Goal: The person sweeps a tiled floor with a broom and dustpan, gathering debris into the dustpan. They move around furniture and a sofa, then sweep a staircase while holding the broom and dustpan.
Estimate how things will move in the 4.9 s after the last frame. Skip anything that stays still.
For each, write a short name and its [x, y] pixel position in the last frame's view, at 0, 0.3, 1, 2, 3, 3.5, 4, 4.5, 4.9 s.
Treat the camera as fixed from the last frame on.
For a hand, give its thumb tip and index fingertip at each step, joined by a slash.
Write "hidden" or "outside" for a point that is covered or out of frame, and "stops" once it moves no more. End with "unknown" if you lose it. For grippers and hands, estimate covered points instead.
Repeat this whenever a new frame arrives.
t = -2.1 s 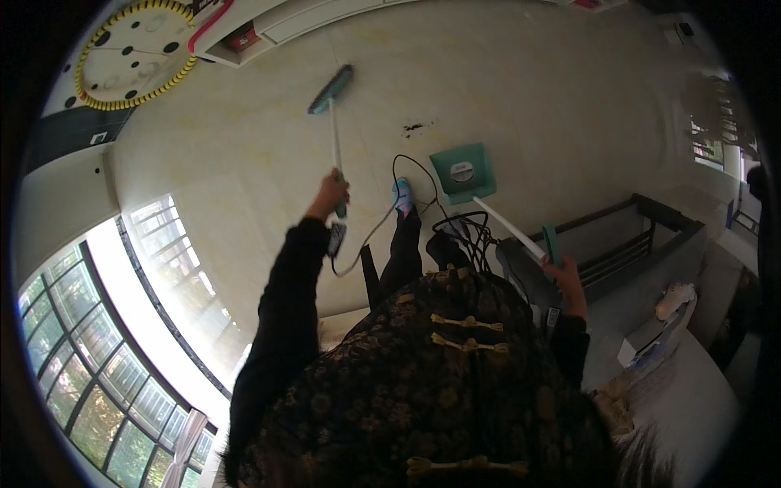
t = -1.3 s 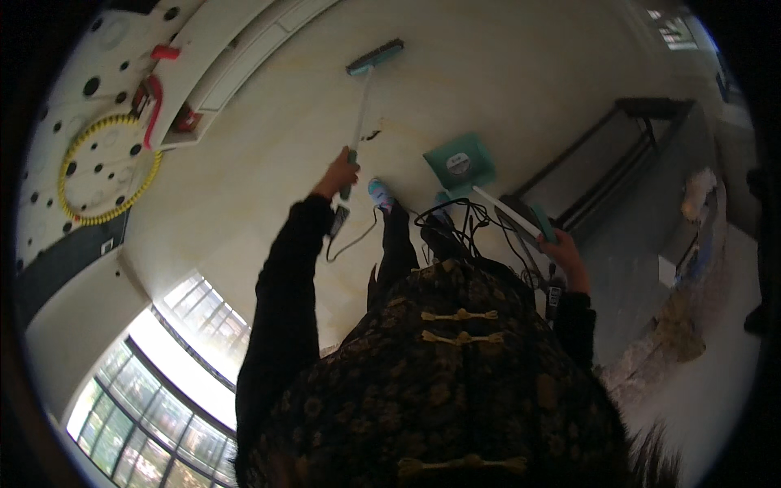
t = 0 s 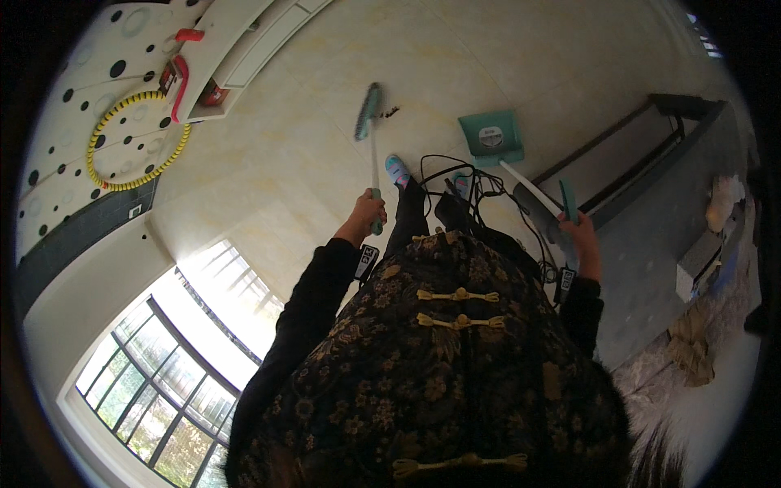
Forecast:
teal broom with white handle: [373, 152] [370, 160] [348, 220] [319, 296] [305, 327] [311, 238] [286, 243] [333, 177] [304, 197]
teal long-handled dustpan: [493, 142] [495, 148] [475, 163] [400, 192] [401, 204] [397, 203] [421, 177] [478, 165] [470, 169]
left hand: [383, 199]/[378, 193] [365, 222]/[363, 214] [381, 242]/[378, 238] [349, 298]/[347, 297] [310, 318]/[311, 321] [332, 257]/[337, 260] [302, 253]/[303, 255] [342, 199]/[340, 207] [309, 233]/[311, 242]
right hand: [562, 221]/[563, 216] [565, 205]/[566, 202] [557, 192]/[559, 187] [510, 195]/[509, 191] [496, 212]/[495, 206] [489, 210]/[492, 203] [494, 200]/[499, 197] [509, 197]/[514, 201] [495, 190]/[504, 185]

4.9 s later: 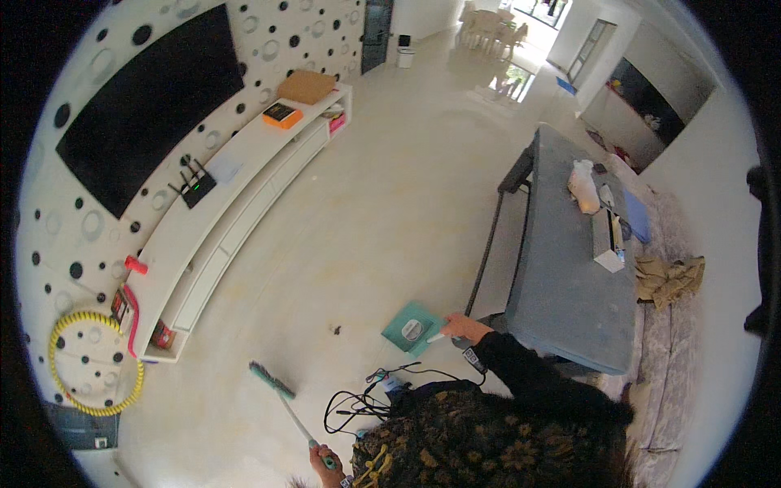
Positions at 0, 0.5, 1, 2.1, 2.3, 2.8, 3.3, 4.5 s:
teal broom with white handle: [293, 415] outside outside outside outside outside outside outside
teal long-handled dustpan: [415, 331] [342, 397] [304, 451] [285, 459] [290, 469] outside outside outside
left hand: [311, 445]/[316, 451] outside outside outside outside outside outside outside
right hand: [441, 331]/[445, 326] [397, 372]/[400, 367] [324, 397]/[325, 395] [259, 417]/[261, 413] [252, 433]/[255, 428] [251, 487]/[251, 485] outside outside

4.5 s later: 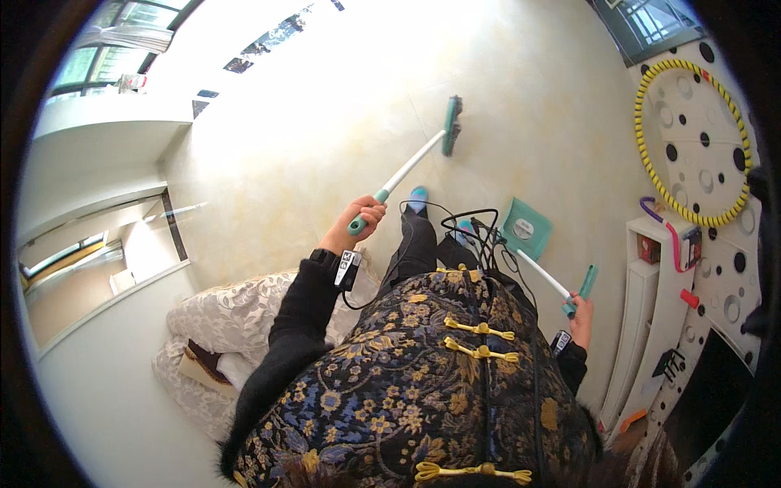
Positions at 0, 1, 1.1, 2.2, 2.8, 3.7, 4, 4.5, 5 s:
teal broom with white handle: [415, 159] [470, 126] [490, 124] [577, 174] [532, 90] [594, 141] [593, 91] [638, 195] [640, 138]
teal long-handled dustpan: [525, 231] [523, 206] [529, 210] [532, 244] [527, 252] [537, 257] [533, 250] [544, 241] [571, 245]
left hand: [375, 200]/[381, 203] [433, 170]/[438, 153] [445, 147]/[454, 135] [545, 187]/[550, 185] [512, 99]/[512, 97] [568, 123]/[565, 120] [580, 105]/[580, 103] [620, 184]/[620, 185] [618, 145]/[619, 134]
right hand: [575, 299]/[575, 294] [561, 319]/[562, 315] [557, 320]/[557, 316] [516, 314]/[512, 311] [497, 311]/[491, 310] [505, 309]/[497, 309] [501, 306]/[491, 304] [514, 309]/[506, 306] [530, 317]/[526, 315]

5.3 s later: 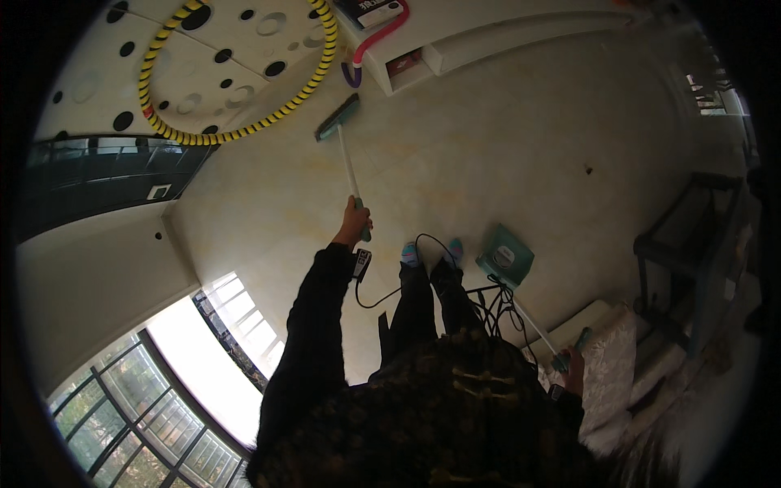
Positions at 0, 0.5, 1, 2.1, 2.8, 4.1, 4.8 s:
teal broom with white handle: [348, 162] [351, 110] [353, 179] [427, 205] [225, 238] [302, 132] [320, 172]
teal long-handled dustpan: [505, 259] [508, 269] [496, 270] [518, 264] [509, 255] [469, 215] [493, 266]
left hand: [368, 208]/[352, 194] [367, 141]/[362, 138] [337, 249]/[330, 224] [414, 274]/[404, 243] [227, 248]/[228, 253] [318, 172]/[310, 163] [317, 237]/[318, 226]
right hand: [572, 348]/[568, 353] [566, 357]/[562, 362] [565, 344]/[564, 349] [577, 327]/[573, 329] [582, 333]/[582, 332] [556, 338]/[555, 337] [548, 354]/[545, 359]

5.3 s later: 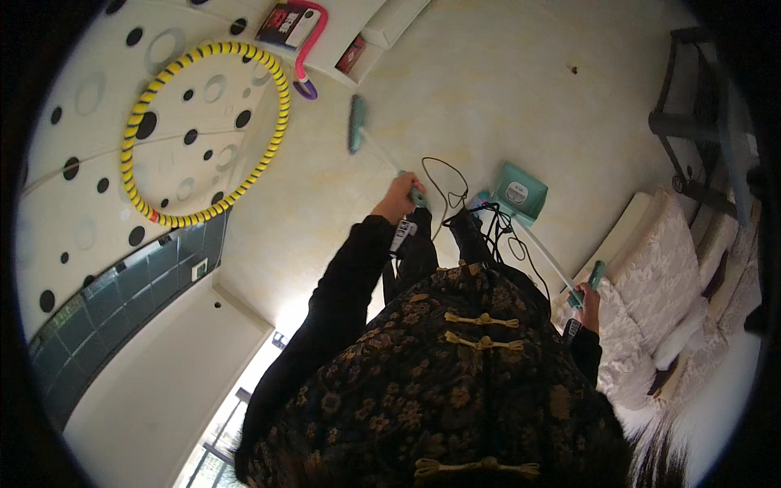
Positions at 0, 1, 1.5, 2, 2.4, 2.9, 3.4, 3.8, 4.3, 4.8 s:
teal broom with white handle: [382, 152] [489, 96] [450, 124] [543, 140] [558, 124] [566, 161] [604, 131] [516, 65] [553, 54] [537, 23]
teal long-handled dustpan: [517, 195] [552, 209] [562, 215] [571, 217] [574, 219] [576, 220] [573, 215] [568, 204] [579, 184] [602, 149]
left hand: [421, 192]/[419, 189] [502, 123]/[497, 126] [434, 164]/[439, 166] [546, 166]/[539, 165] [540, 149]/[531, 149] [578, 165]/[574, 166] [585, 132]/[581, 134] [507, 80]/[498, 82] [570, 76]/[562, 78] [533, 45]/[524, 46]
right hand: [583, 283]/[581, 287] [577, 293]/[576, 294] [583, 286]/[579, 288] [583, 286]/[579, 288] [582, 286]/[577, 288] [573, 288]/[569, 290] [571, 290]/[567, 293] [580, 291]/[577, 294] [602, 280]/[598, 283] [637, 241]/[633, 245]

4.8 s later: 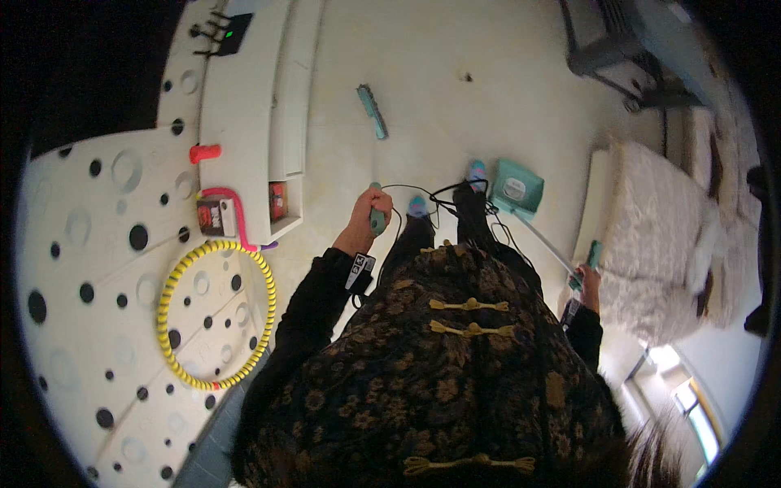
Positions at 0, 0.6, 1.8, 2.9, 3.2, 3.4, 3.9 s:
teal broom with white handle: [373, 156] [407, 119] [461, 91] [447, 116] [440, 118] [476, 114] [499, 96]
teal long-handled dustpan: [516, 190] [532, 151] [552, 137] [554, 139] [556, 141] stops
left hand: [381, 189]/[374, 198] [431, 159]/[430, 164] [429, 141]/[427, 122] [444, 185]/[428, 167] [447, 147]/[444, 146] [492, 151]/[488, 149] [487, 123]/[484, 130]
right hand: [583, 266]/[581, 270] [599, 215]/[600, 221] [598, 200]/[596, 203] [600, 197]/[598, 202] [600, 197]/[598, 202] [602, 199]/[600, 204] [598, 203]/[596, 208]

